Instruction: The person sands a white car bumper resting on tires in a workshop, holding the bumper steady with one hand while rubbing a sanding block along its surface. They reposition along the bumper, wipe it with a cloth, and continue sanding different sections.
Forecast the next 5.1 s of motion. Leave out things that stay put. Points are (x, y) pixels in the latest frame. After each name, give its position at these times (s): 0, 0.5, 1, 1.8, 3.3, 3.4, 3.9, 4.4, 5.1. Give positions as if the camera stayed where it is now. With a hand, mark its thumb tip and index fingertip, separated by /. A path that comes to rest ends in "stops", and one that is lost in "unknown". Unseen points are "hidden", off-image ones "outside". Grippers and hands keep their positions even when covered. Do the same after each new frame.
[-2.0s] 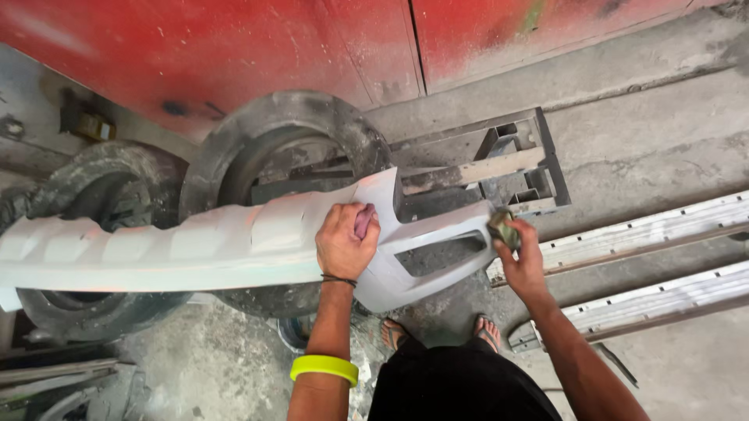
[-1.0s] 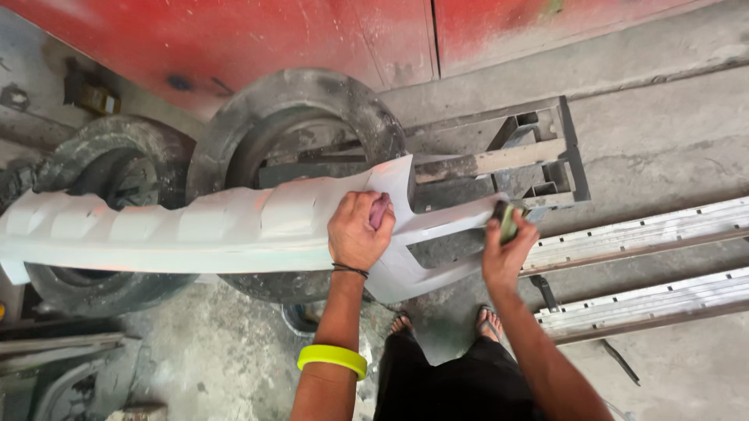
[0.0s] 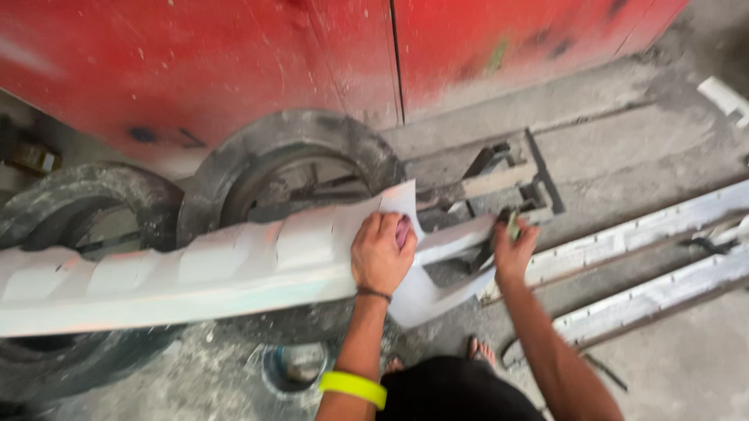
white car bumper: (264, 267) (268, 266) (279, 260) (280, 259) (275, 260) (272, 260) (271, 259) (272, 261) (248, 270)
green sanding block with sandpaper: (510, 226) (507, 243) (520, 228) (532, 231) (501, 213) (515, 215) (522, 236) (508, 222) (392, 209)
pink cloth: (403, 232) (397, 232) (390, 234) (389, 233) (386, 236) (387, 236) (384, 236) (381, 238) (373, 233)
left hand: (410, 227)/(400, 218) (404, 226)/(396, 219) (397, 226)/(390, 218) (399, 227)/(390, 216) (395, 229)/(386, 219) (395, 230)/(385, 221) (393, 231)/(384, 222) (389, 233)/(380, 226) (382, 224)/(367, 223)
right hand: (490, 203)/(517, 196) (492, 213)/(521, 203) (503, 226)/(520, 203) (507, 223)/(515, 201) (494, 220)/(488, 197) (496, 215)/(489, 191) (502, 221)/(509, 197) (496, 227)/(503, 202) (382, 203)/(365, 179)

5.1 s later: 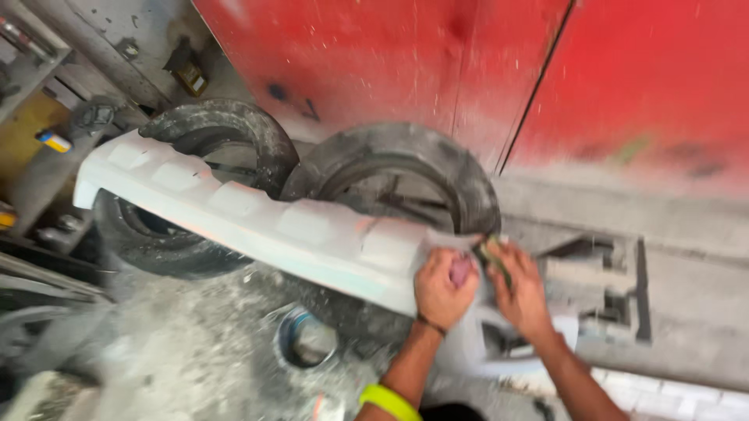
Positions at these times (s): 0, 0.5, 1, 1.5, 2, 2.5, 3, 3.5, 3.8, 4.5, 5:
white car bumper: (341, 249) (343, 252) (341, 253) (349, 248) (328, 249) (329, 247) (327, 246) (322, 248) stops
green sanding block with sandpaper: (493, 257) (487, 239) (480, 246) (474, 252) (468, 258) (479, 241) (504, 251) (475, 241) (482, 248) (481, 244) (480, 235)
pink cloth: (461, 270) (484, 276) (512, 229) (414, 220) (362, 248) stops
left hand: (472, 265)/(460, 258) (496, 279)/(480, 265) (516, 232)/(513, 210) (427, 214)/(414, 221) (379, 239)/(361, 236) stops
right hand: (485, 248)/(480, 220) (479, 245)/(479, 214) (480, 259)/(482, 233) (482, 261)/(475, 236) (477, 264)/(466, 241) (488, 258)/(479, 236) (494, 258)/(484, 240) (485, 255)/(475, 238) (484, 258)/(474, 239) (483, 251)/(472, 232) (491, 262)/(485, 240)

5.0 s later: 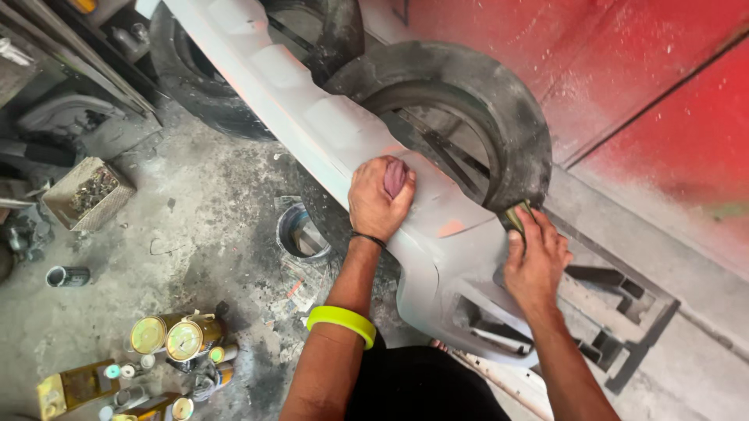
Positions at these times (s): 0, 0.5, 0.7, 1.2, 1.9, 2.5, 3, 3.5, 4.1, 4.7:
white car bumper: (349, 152) (354, 152) (352, 152) (354, 151) (354, 150) (346, 150) (346, 150) (349, 154) (306, 121) (309, 120)
green sanding block with sandpaper: (518, 219) (532, 241) (502, 222) (534, 251) (511, 237) (512, 239) (506, 217) (460, 244) (476, 251) (492, 234)
pink cloth: (394, 178) (391, 178) (387, 182) (385, 183) (387, 185) (391, 181) (393, 182) (413, 185) (396, 181) (402, 178)
left hand: (410, 175)/(395, 164) (411, 177)/(394, 163) (405, 178)/(389, 166) (405, 180)/(389, 168) (408, 180)/(393, 167) (410, 179)/(394, 167) (410, 178)/(394, 166) (422, 185)/(408, 167) (405, 187)/(396, 163) (412, 182)/(403, 159)
right hand: (514, 251)/(521, 226) (521, 246)/(525, 223) (514, 250)/(515, 228) (518, 256)/(525, 236) (513, 251)/(512, 228) (506, 239)/(507, 213) (500, 236)/(499, 211) (467, 250)/(465, 222) (477, 261)/(481, 232) (482, 248)/(498, 222)

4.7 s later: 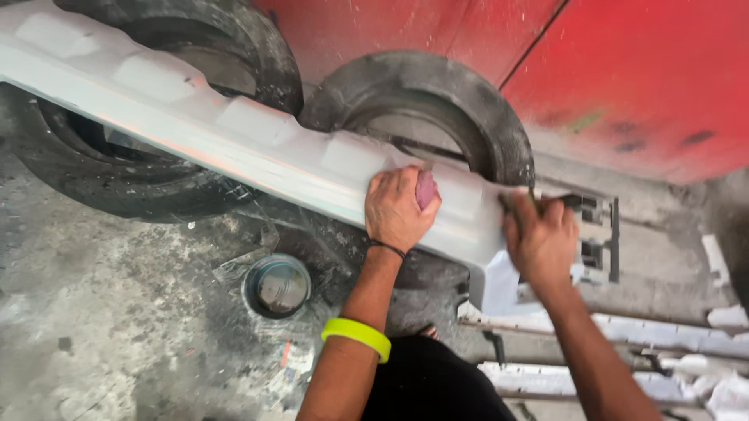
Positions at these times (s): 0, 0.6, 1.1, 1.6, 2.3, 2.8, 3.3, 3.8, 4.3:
green sanding block with sandpaper: (515, 206) (522, 206) (520, 198) (513, 235) (512, 234) (519, 212) (525, 214) (512, 196) (477, 178)
pink cloth: (425, 189) (429, 188) (431, 192) (435, 190) (434, 192) (432, 193) (429, 192) (425, 195) (407, 204)
left hand: (434, 189)/(420, 171) (439, 189)/(421, 169) (441, 190)/(422, 171) (443, 191)/(426, 170) (443, 192)/(424, 174) (441, 192)/(422, 172) (439, 191)/(422, 173) (437, 194)/(421, 179) (420, 199)/(408, 182)
right hand: (511, 221)/(517, 194) (514, 216)/(521, 192) (513, 219)/(521, 193) (510, 228)/(517, 201) (515, 230)/(518, 201) (521, 228)/(512, 199) (521, 223)/(513, 198) (514, 208)/(509, 183) (463, 190)/(445, 170)

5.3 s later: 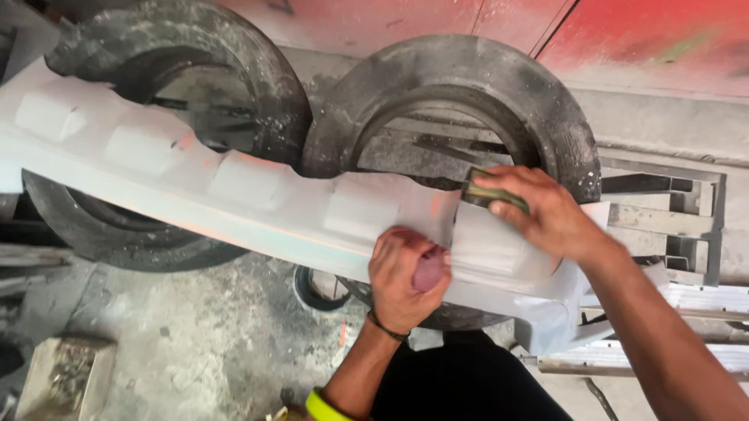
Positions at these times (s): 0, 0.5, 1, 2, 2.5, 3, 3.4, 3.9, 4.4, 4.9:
white car bumper: (304, 219) (287, 220) (283, 225) (280, 222) (285, 221) (283, 226) (278, 227) (271, 226) (272, 227) (298, 227)
green sanding block with sandpaper: (491, 192) (475, 253) (494, 249) (505, 279) (463, 276) (436, 260) (491, 263) (494, 180) (467, 196) (473, 183)
pink cloth: (428, 270) (348, 231) (349, 232) (350, 232) (348, 233) (351, 232) (355, 233) (363, 229) (351, 228) (335, 229)
left hand: (439, 250)/(423, 240) (362, 220)/(343, 213) (364, 219)/(345, 213) (364, 219)/(343, 213) (365, 219)/(345, 212) (367, 221)/(346, 213) (370, 220)/(347, 212) (374, 223)/(348, 208) (363, 217)/(340, 206) (357, 208)/(350, 212)
right hand: (507, 226)/(489, 197) (475, 264)/(467, 234) (491, 272)/(482, 248) (490, 296)/(470, 275) (471, 303)/(449, 281) (473, 298)/(453, 278) (519, 296)/(505, 271) (504, 199)/(483, 178) (463, 205)/(438, 186) (492, 201)/(473, 177)

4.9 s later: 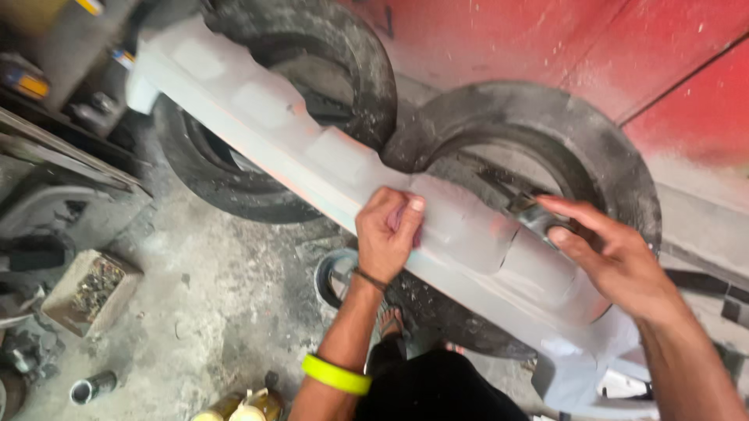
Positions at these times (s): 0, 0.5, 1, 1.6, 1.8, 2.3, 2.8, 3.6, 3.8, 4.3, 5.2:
green sanding block with sandpaper: (543, 220) (484, 344) (494, 269) (492, 255) (492, 253) (474, 230) (483, 234) (493, 240) hidden hidden (467, 232)
pink cloth: (405, 222) (436, 348) (519, 332) (512, 212) (583, 225) (572, 295) (574, 297) (586, 298) (584, 300) (575, 297) (571, 296)
left hand: (431, 210)/(422, 212) (461, 361)/(488, 299) (502, 285)/(494, 223) (494, 265)/(483, 242) (490, 271)/(479, 244) (487, 234)/(478, 220) (492, 235)/(485, 222) (488, 249)/(482, 233) (497, 227)/(492, 219) (479, 227)/(475, 217) (474, 229)/(472, 212)
right hand: (558, 241)/(543, 216) (515, 318)/(472, 314) (559, 327)/(519, 301) (484, 196)/(486, 214) (549, 216)/(553, 221) (554, 293)/(582, 276) (558, 293)/(585, 278) (569, 293)/(594, 283) (568, 294)/(591, 282) (562, 293)/(585, 281) (557, 292)/(581, 279)

